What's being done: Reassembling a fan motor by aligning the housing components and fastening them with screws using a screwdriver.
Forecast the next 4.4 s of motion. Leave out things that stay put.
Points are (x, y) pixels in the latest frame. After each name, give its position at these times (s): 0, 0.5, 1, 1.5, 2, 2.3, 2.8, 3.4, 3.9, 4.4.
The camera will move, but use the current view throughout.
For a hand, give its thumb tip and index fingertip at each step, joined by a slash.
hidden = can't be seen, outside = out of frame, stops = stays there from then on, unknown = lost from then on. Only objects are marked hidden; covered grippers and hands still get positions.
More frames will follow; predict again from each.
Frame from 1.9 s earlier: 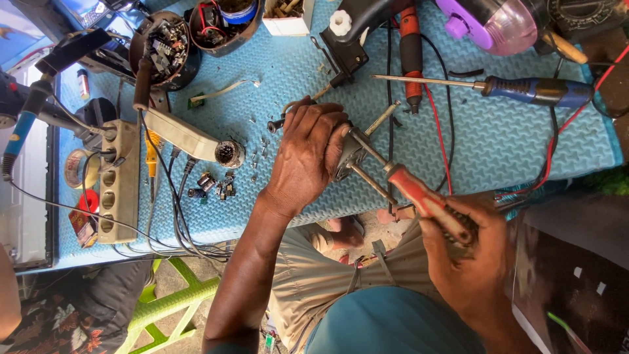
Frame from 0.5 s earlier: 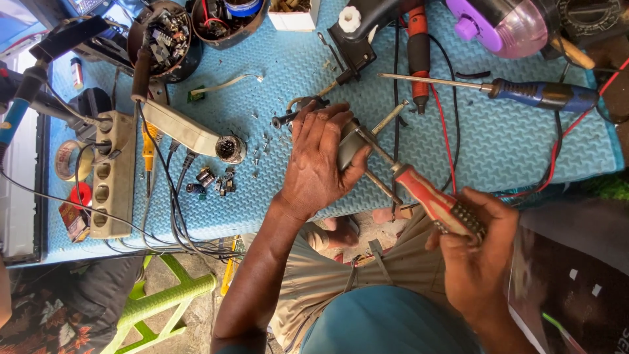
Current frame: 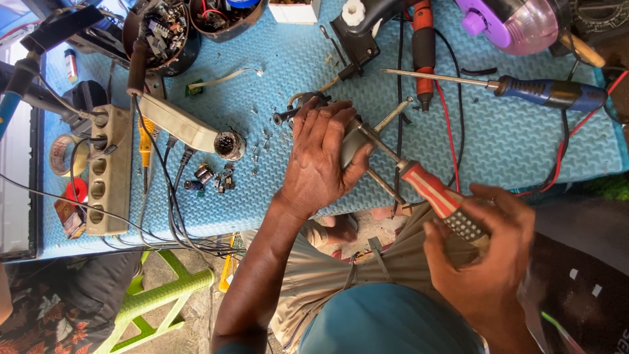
red flag-pattern screwdriver: (428, 187) (430, 186) (433, 184) (432, 187) (434, 178) (431, 176) (585, 105) (243, 68) stops
long blue-handled screwdriver: (506, 86) (506, 86) (506, 86) (506, 86) (506, 86) (506, 86) (506, 86) (506, 86) (511, 92) (548, 126)
silver fan motor: (342, 140) (340, 144) (339, 147) (339, 152) (341, 149) (337, 147) (334, 152) (333, 154) (287, 120) (218, 83)
left hand: (369, 146)/(355, 115) (366, 146)/(352, 120) (367, 148)/(352, 118) (364, 148)/(349, 124) (364, 143)/(351, 121) (361, 148)/(349, 123) (362, 180)/(355, 124) (340, 164)/(361, 139) (312, 161)/(267, 77) (229, 112)/(198, 47)
right hand: (433, 222)/(469, 201) (426, 227)/(465, 192) (448, 195)/(438, 191) (443, 194)/(434, 179) (431, 200)/(437, 170) (426, 192)/(430, 172) (584, 144)/(587, 151) (256, 65)/(248, 30) (518, 113)/(526, 75) (512, 146)/(534, 115)

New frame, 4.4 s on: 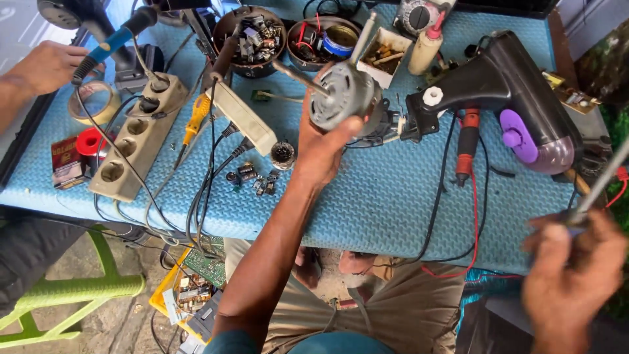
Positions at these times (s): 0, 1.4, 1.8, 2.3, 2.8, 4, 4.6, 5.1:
long blue-handled screwdriver: (573, 221) (483, 254) (439, 246) (453, 245) (525, 215) (529, 211) stops
silver fan motor: (346, 98) (413, 144) (416, 154) (410, 165) (374, 142) (420, 177) (374, 165) (350, 167)
left hand: (357, 125)/(333, 65) (432, 180)/(415, 105) (428, 193)/(421, 113) (411, 210)/(428, 136) (378, 183)/(378, 108) (414, 231)/(391, 170) (387, 200)/(345, 140) (340, 194)/(328, 141)
right hand: (548, 227)/(567, 210) (484, 257)/(502, 233) (446, 259)/(443, 222) (456, 256)/(458, 223) (524, 221)/(521, 200) (428, 222)/(422, 219) (357, 214)/(362, 199) (415, 194)/(431, 172)

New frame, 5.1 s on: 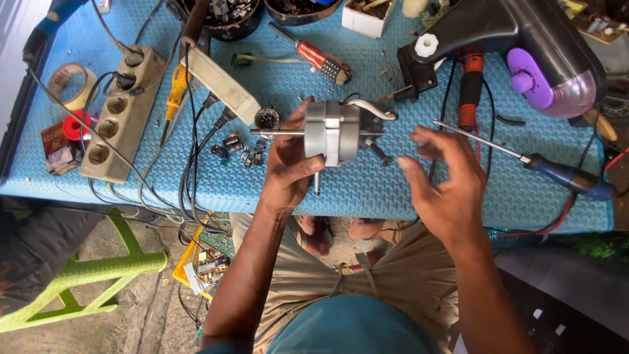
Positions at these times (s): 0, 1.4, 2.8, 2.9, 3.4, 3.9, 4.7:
silver fan motor: (332, 133) (348, 161) (357, 155) (358, 158) (363, 158) (348, 154) (318, 145)
left hand: (321, 163)/(307, 106) (348, 196)/(332, 131) (302, 170)/(283, 171) (304, 171)/(291, 168) (313, 200)/(291, 144) (335, 167)/(331, 130) (302, 141)/(311, 127)
right hand: (402, 157)/(420, 130) (359, 216)/(378, 127) (370, 196)/(355, 114) (374, 197)/(356, 114) (378, 199)/(351, 116) (377, 176)/(353, 94) (383, 133)/(390, 117)

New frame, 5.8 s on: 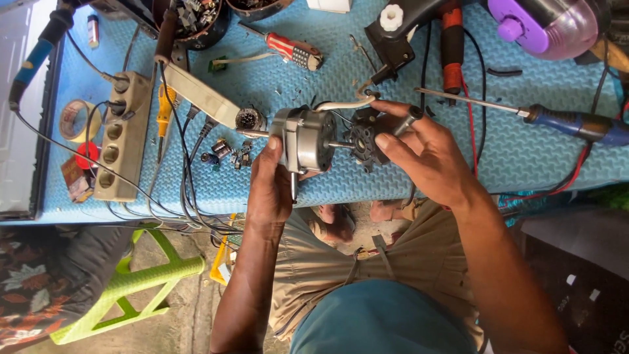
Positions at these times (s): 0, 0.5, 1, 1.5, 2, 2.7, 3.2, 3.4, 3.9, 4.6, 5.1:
silver fan motor: (302, 141) (309, 142) (306, 145) (308, 147) (303, 150) (303, 145) (306, 153) (306, 152) (305, 153) (308, 153) (301, 154)
black plastic gearbox housing: (370, 138) (369, 135) (344, 146) (342, 145) (313, 156) (308, 164) (341, 174) (337, 176) (334, 176) (332, 168) (319, 164)
left hand: (274, 131)/(300, 123) (292, 146)/(293, 127) (283, 154)/(306, 134) (301, 160)/(319, 143) (302, 177)/(325, 133) (301, 177)/(315, 140) (314, 198)/(323, 143) (313, 195)/(322, 146) (304, 194)/(312, 146) (300, 188)/(306, 141) (313, 194)/(318, 135)
right hand: (384, 145)/(376, 111) (389, 137)/(390, 117) (350, 177)/(367, 134) (356, 180)/(377, 134) (323, 188)/(343, 152) (315, 202)/(338, 148) (335, 207)/(385, 153) (338, 201)/(381, 157) (333, 202)/(361, 172) (332, 195)/(358, 158) (346, 188)/(359, 150)

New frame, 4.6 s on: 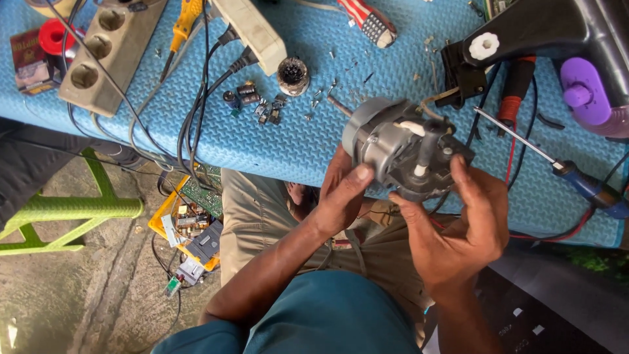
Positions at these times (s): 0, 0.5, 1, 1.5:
silver fan motor: (381, 138) (380, 136) (383, 122) (412, 140)
black plastic gearbox housing: (429, 165) (421, 156) (430, 151) (433, 179)
left hand: (366, 172)/(375, 122) (395, 186)/(397, 121) (393, 165)/(384, 116) (419, 191)/(390, 135)
right hand: (396, 190)/(458, 164) (420, 188)/(460, 155) (422, 175)/(459, 150) (420, 192)/(440, 182)

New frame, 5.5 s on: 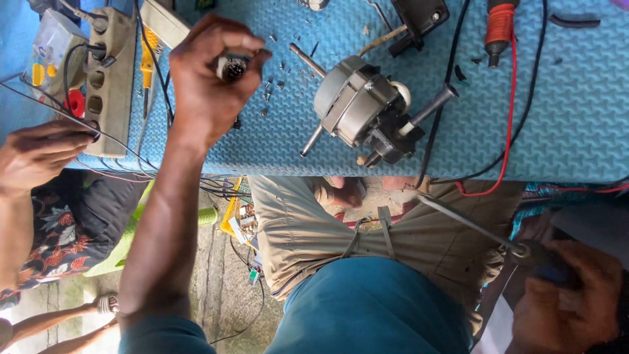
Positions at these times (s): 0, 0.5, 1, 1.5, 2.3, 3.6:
long blue-handled screwdriver: (528, 254) (472, 257) (455, 259) (463, 259) (473, 251) (501, 262)
black plastic gearbox housing: (395, 139) (395, 139) (395, 139) (395, 139) (395, 139) (386, 129)
small metal screw: (265, 53) (297, 168) (311, 194) (320, 195) (333, 188) (366, 142)
left hand: (266, 54)/(262, 51) (299, 176)/(288, 164) (312, 206)/(304, 197) (319, 203)/(314, 196) (344, 215)/(336, 164) (396, 158)/(323, 77)
right hand: (538, 274)/(559, 251) (493, 271)/(522, 265) (477, 265)/(502, 266) (493, 272)/(515, 272) (490, 269)/(514, 254) (512, 284)/(567, 293)

